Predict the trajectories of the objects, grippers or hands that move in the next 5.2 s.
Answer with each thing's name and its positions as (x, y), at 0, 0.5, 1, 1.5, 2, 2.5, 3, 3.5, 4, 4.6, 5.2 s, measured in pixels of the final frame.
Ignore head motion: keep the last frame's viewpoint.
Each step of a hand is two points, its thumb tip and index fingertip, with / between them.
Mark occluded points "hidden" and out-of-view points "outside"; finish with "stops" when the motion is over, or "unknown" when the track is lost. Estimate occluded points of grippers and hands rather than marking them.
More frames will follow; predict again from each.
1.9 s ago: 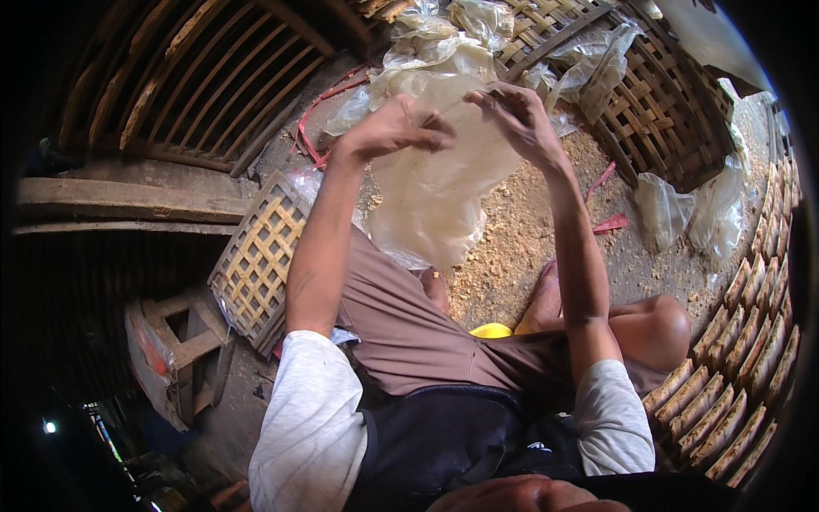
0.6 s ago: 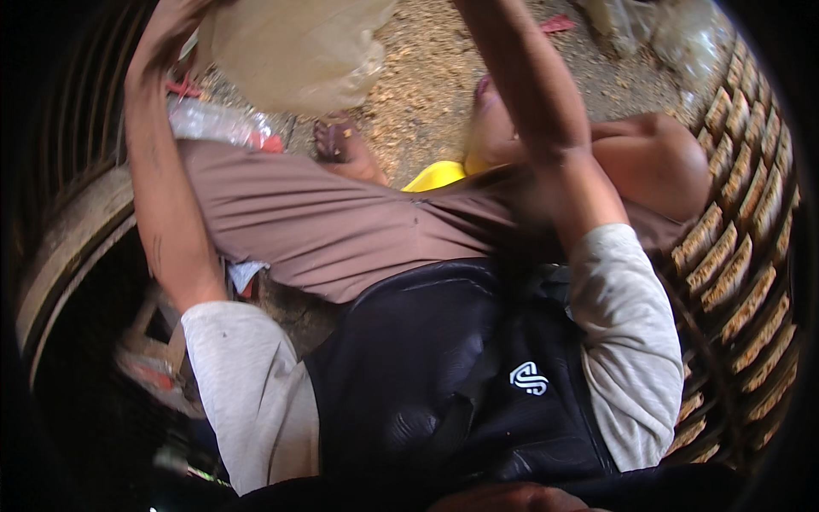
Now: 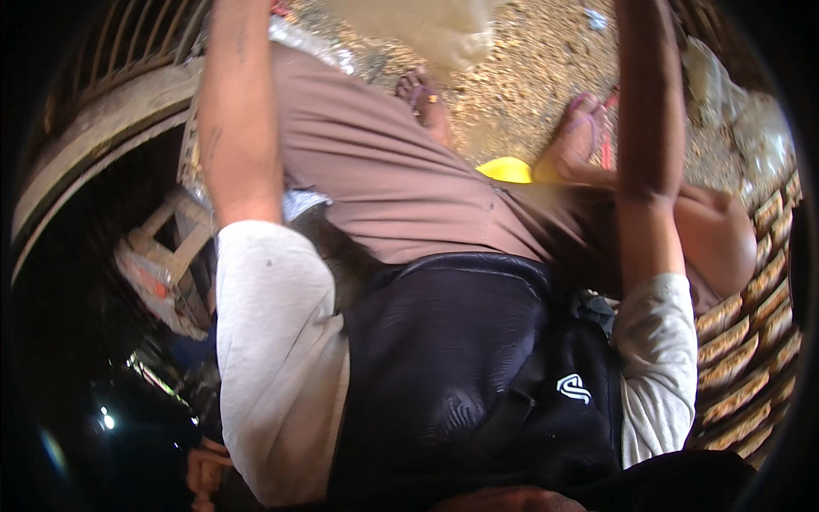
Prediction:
translucent plastic sheet: (422, 19) outside outside outside outside outside outside outside outside outside outside

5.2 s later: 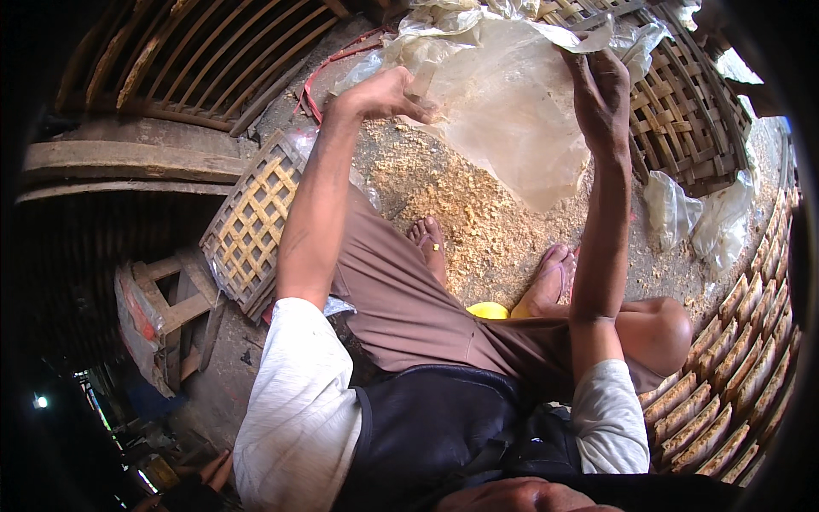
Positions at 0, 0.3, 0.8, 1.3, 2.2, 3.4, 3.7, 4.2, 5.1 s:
translucent plastic sheet: (509, 109) (525, 108) (527, 101) (528, 111) (504, 139) (504, 124) (491, 109) (506, 101) (481, 141)
left hand: (441, 119)/(424, 107) (459, 109)/(438, 102) (436, 120)/(427, 107) (455, 75)/(463, 80) (464, 93)/(470, 87) (441, 127)/(447, 116) (432, 116)/(436, 104) (427, 112)/(427, 99) (438, 114)/(444, 99)
right hand: (567, 48)/(560, 36) (579, 47)/(567, 41) (603, 42)/(588, 43) (596, 49)/(620, 45) (505, 85)/(499, 78) (524, 66)/(520, 60) (544, 57)/(537, 51) (571, 49)/(564, 42) (492, 91)/(489, 86)

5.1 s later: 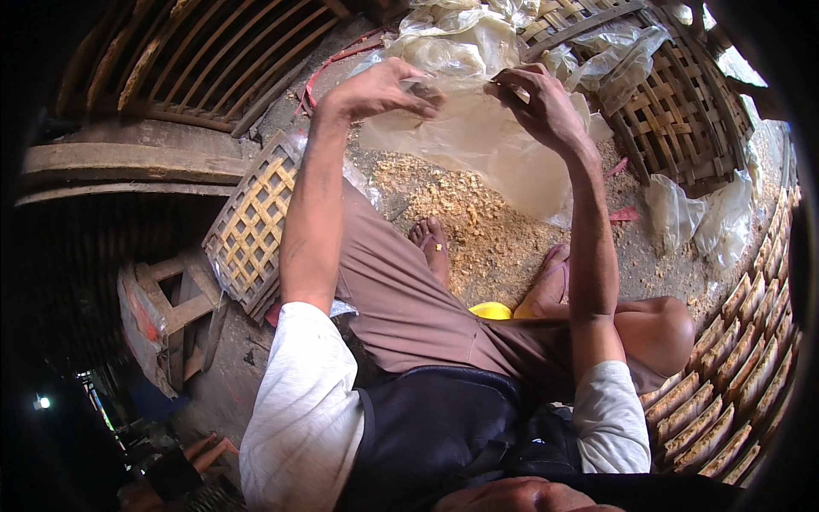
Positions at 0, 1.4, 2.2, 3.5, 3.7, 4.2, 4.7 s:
translucent plastic sheet: (484, 141) (477, 148) (488, 136) (476, 115) (475, 107) (489, 121) (500, 131)
left hand: (440, 115)/(446, 99) (451, 124)/(450, 111) (459, 126)/(457, 113) (445, 76)/(448, 71) (468, 70)/(472, 53) (487, 89)/(494, 80) (480, 114)/(480, 108)
right hand: (494, 91)/(491, 86) (506, 78)/(508, 75) (533, 62)/(526, 61) (514, 66)/(508, 55) (520, 62)/(516, 48) (508, 66)/(510, 53) (544, 48)/(538, 46)

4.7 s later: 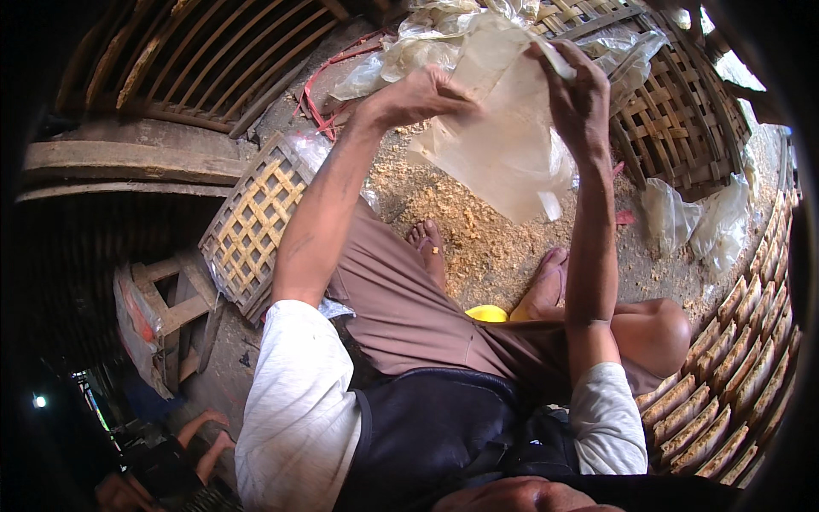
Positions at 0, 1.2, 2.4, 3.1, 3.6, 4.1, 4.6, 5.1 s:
translucent plastic sheet: (496, 134) (538, 105) (553, 106) (513, 84) (466, 108) (289, 139) (275, 209) (294, 220)
left hand: (477, 118)/(476, 111) (433, 111)/(441, 104) (413, 113)/(410, 106) (352, 54)/(351, 53) (335, 148)/(335, 145) (159, 238)/(158, 233) (223, 298)/(221, 296) (255, 296)/(244, 288)
right hand: (541, 52)/(535, 50) (682, 67)/(669, 62) (715, 93)/(702, 78) (679, 83)/(676, 81) (632, 95)/(627, 87) (420, 65)/(412, 64) (352, 170)/(339, 168) (356, 189)/(348, 187)

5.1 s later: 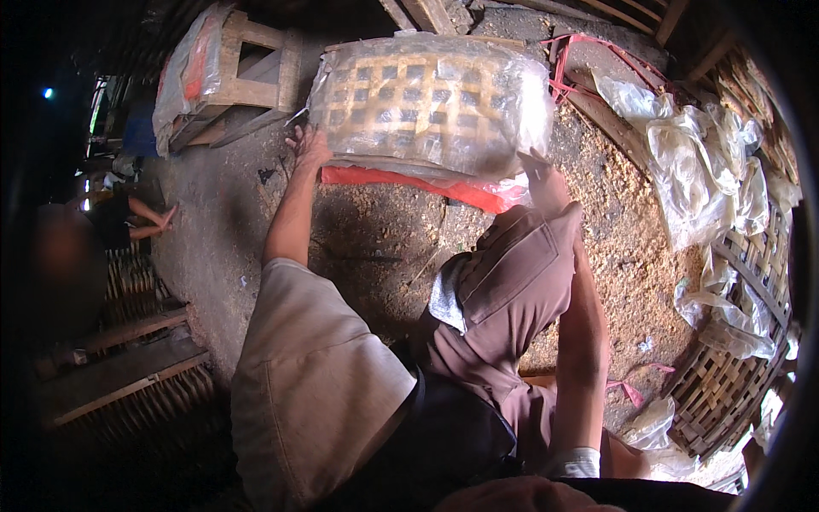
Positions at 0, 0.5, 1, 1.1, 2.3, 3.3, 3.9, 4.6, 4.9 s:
translucent plastic sheet: (429, 109) (425, 112) (444, 110) (468, 115) (460, 109) stops
woven bamboo tray: (719, 381) (719, 381) (719, 381) (719, 381) (703, 365) (730, 377) (718, 408) (686, 440) (698, 408)
left hand: (328, 139)/(323, 122) (440, 128)/(428, 98) (524, 138)/(525, 108) (557, 155)/(562, 127) (655, 278)/(669, 251) (667, 283)/(684, 253) (659, 266)/(676, 233) (671, 280)/(684, 242) (690, 261)/(692, 210)
right hand: (526, 163)/(519, 152) (568, 220)/(566, 205) (605, 274)/(605, 270) (615, 274)/(615, 269) (675, 383)/(669, 399) (725, 416)/(719, 420) (736, 428)/(732, 430) (712, 485)/(721, 470) (704, 498)/(716, 483)

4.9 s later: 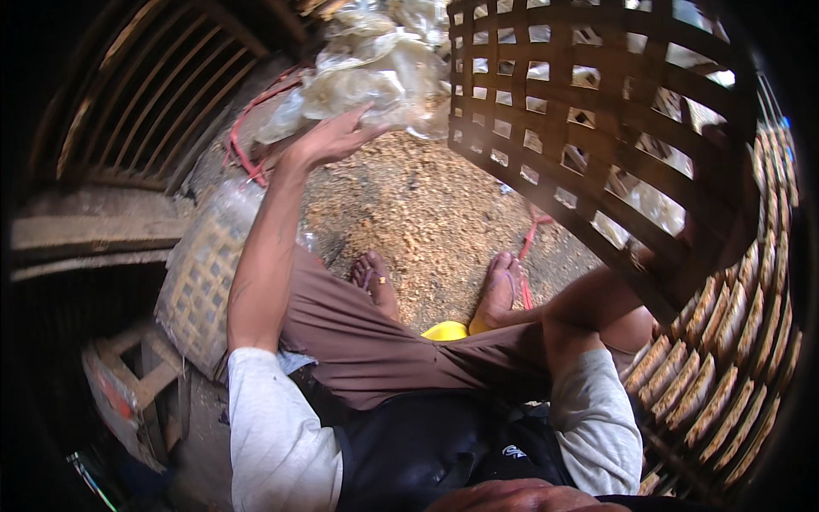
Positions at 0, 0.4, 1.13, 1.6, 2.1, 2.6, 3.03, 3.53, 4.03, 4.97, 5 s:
woven bamboo tray: (595, 134) (480, 91) (426, 123) (426, 141) (416, 137) (424, 135) stops
left hand: (386, 125)/(365, 102) (314, 79)/(320, 94) (327, 70)/(319, 71) (338, 79)/(325, 81) (337, 83)/(332, 83) (346, 84)/(337, 85) (351, 86)/(343, 86) (346, 86)/(338, 83) (340, 86)/(334, 86) (335, 94)/(331, 86) (335, 93)/(331, 85)
right hand: (701, 137)/(689, 117) (664, 111)/(652, 88) (531, 131)/(541, 139) (416, 88)/(439, 66) (482, 109)/(495, 102) (499, 109)/(515, 107) (504, 107)/(521, 98) (497, 107)/(518, 98) (494, 100)/(515, 96) (499, 111)/(513, 106) (499, 109)/(513, 104)

